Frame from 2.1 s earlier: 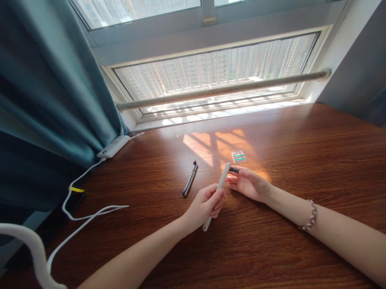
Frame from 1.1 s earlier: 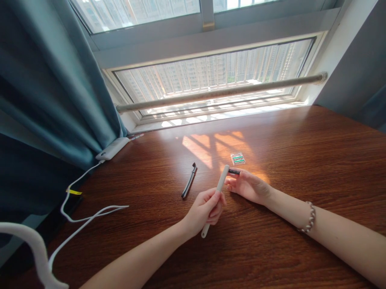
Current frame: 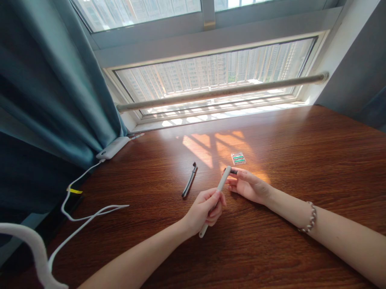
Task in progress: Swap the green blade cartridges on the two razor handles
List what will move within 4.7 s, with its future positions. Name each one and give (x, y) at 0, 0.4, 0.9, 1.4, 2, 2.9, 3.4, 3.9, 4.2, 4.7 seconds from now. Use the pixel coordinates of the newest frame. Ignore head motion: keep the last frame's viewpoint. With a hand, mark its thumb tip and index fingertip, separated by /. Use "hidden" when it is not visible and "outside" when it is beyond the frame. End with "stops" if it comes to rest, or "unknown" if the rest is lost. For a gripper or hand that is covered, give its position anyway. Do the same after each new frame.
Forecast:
left hand: (220, 191)/(224, 205) (220, 191)/(223, 205) (218, 188)/(222, 201) (219, 190)/(222, 204) (219, 191)/(222, 204) (221, 192)/(224, 206) (219, 189)/(222, 203) (220, 191)/(222, 205) (220, 190)/(222, 204) (216, 187)/(219, 198)
right hand: (237, 174)/(228, 170) (236, 174)/(229, 170) (236, 175)/(229, 169) (229, 182)/(227, 170) (230, 179)/(234, 167) (230, 182)/(231, 168) (230, 182)/(231, 168) (231, 179)/(233, 165) (231, 177)/(236, 164) (231, 179)/(232, 164)

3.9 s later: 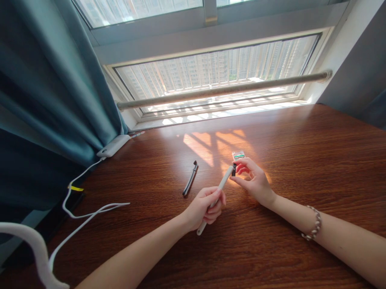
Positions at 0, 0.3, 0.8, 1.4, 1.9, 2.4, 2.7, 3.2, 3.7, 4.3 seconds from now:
white toothbrush: (215, 200) (214, 199) (212, 196) (212, 195) (213, 196) (214, 197) (213, 195) (212, 196) (211, 193) (212, 192)
green and black blade cartridge: (234, 170) (235, 168) (234, 169) (233, 168) (232, 169) (232, 170) (232, 170) (233, 173) (228, 184) (228, 179)
left hand: (221, 190)/(223, 203) (221, 188)/(223, 202) (217, 185)/(220, 196) (217, 184)/(220, 196) (218, 186)/(221, 198) (220, 188)/(222, 200) (219, 185)/(221, 197) (218, 184)/(222, 196) (222, 186)/(221, 192) (219, 186)/(220, 195)
right hand: (232, 177)/(234, 164) (233, 176)/(237, 162) (232, 178)/(233, 162) (231, 175)/(229, 162) (232, 174)/(231, 166) (232, 176)/(233, 165) (233, 173)/(233, 165) (231, 177)/(237, 171) (227, 189)/(229, 183) (228, 183)/(225, 179)

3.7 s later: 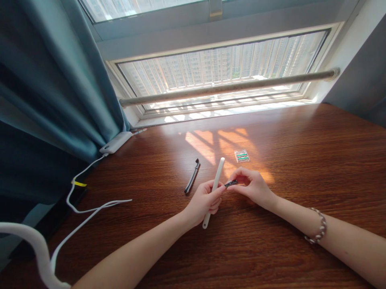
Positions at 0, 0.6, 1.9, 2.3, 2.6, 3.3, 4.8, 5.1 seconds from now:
white toothbrush: (213, 193) (215, 191) (217, 197) (213, 193) (210, 193) (223, 201) (224, 187) (224, 187)
green and black blade cartridge: (231, 184) (231, 179) (235, 169) (235, 167) (236, 165) (231, 173) (233, 169) (235, 172)
left hand: (225, 186)/(224, 191) (222, 185)/(223, 195) (221, 185)/(223, 203) (225, 187)/(218, 192) (217, 179)/(223, 194) (231, 190)/(228, 193) (232, 168)/(233, 178) (235, 169)/(231, 178)
right hand: (229, 189)/(232, 183) (231, 182)/(228, 178) (235, 173)/(233, 168) (236, 172)/(235, 166) (238, 169)/(237, 165) (233, 177)/(227, 175) (238, 173)/(234, 167) (236, 175)/(232, 169)

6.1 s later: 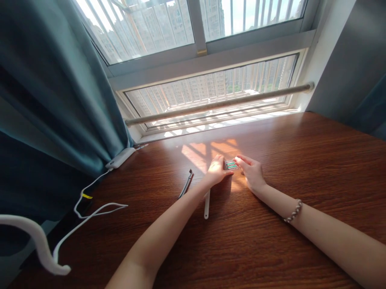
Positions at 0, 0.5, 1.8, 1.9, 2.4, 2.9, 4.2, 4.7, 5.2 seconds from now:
green and black blade cartridge: (236, 161) (239, 165) (233, 174) (231, 172) (225, 170) (225, 169) (241, 161) stops
green and black blade cartridge: hidden (234, 184) (228, 183) (227, 181) (223, 179) (225, 172) (242, 162) (231, 167) (221, 178)
clear plastic cartridge case: (231, 165) (234, 182) (230, 179) (229, 177) (224, 175) (226, 176) (241, 164) stops
left hand: (234, 173)/(229, 162) (234, 189)/(233, 173) (229, 189)/(227, 170) (228, 188)/(225, 171) (227, 184)/(218, 170) (226, 184)/(218, 169) (226, 184)/(226, 179) (223, 179)/(224, 175) (218, 173)/(227, 177)
right hand: (237, 158)/(237, 155) (234, 158)/(236, 166) (230, 171)/(227, 174) (229, 169)/(226, 168) (224, 178)/(225, 180) (225, 171)/(227, 171) (242, 160)/(242, 160) (230, 164)/(232, 166) (220, 176)/(223, 176)

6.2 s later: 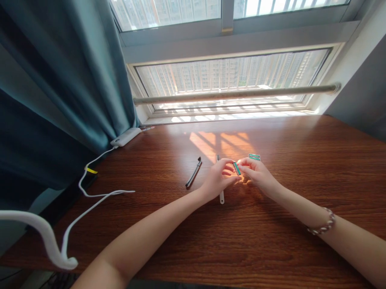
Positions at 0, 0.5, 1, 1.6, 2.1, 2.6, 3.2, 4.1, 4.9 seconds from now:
white toothbrush: (220, 180) (220, 180) (224, 180) (245, 162) (249, 161) (244, 166) (245, 165) (246, 166) (245, 171)
green and black blade cartridge: (237, 169) (229, 163) (219, 152) (227, 161) stops
left hand: (241, 178)/(237, 164) (235, 170)/(230, 160) (219, 154)/(223, 154) (229, 166)/(227, 157) (227, 166)/(227, 158) (225, 163)/(227, 158) (228, 167)/(227, 162) (230, 168)/(227, 163) (230, 169)/(226, 160)
right hand: (238, 166)/(237, 169) (237, 168)/(236, 175) (227, 191)/(224, 189) (251, 173)/(252, 176) (257, 167)/(256, 171) (254, 172)/(246, 165) (255, 171)/(249, 165) (254, 171)/(250, 167) (253, 173)/(248, 169)

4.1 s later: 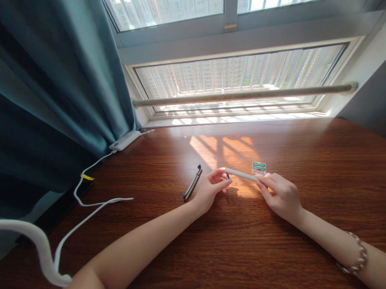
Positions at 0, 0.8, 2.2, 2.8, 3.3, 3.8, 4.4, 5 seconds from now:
left hand: (232, 182)/(229, 175) (232, 183)/(228, 171) (230, 181)/(231, 177) (230, 182)/(229, 171) (232, 185)/(225, 169) (233, 186)/(226, 171) (236, 189)/(233, 176) (229, 179)/(234, 178)

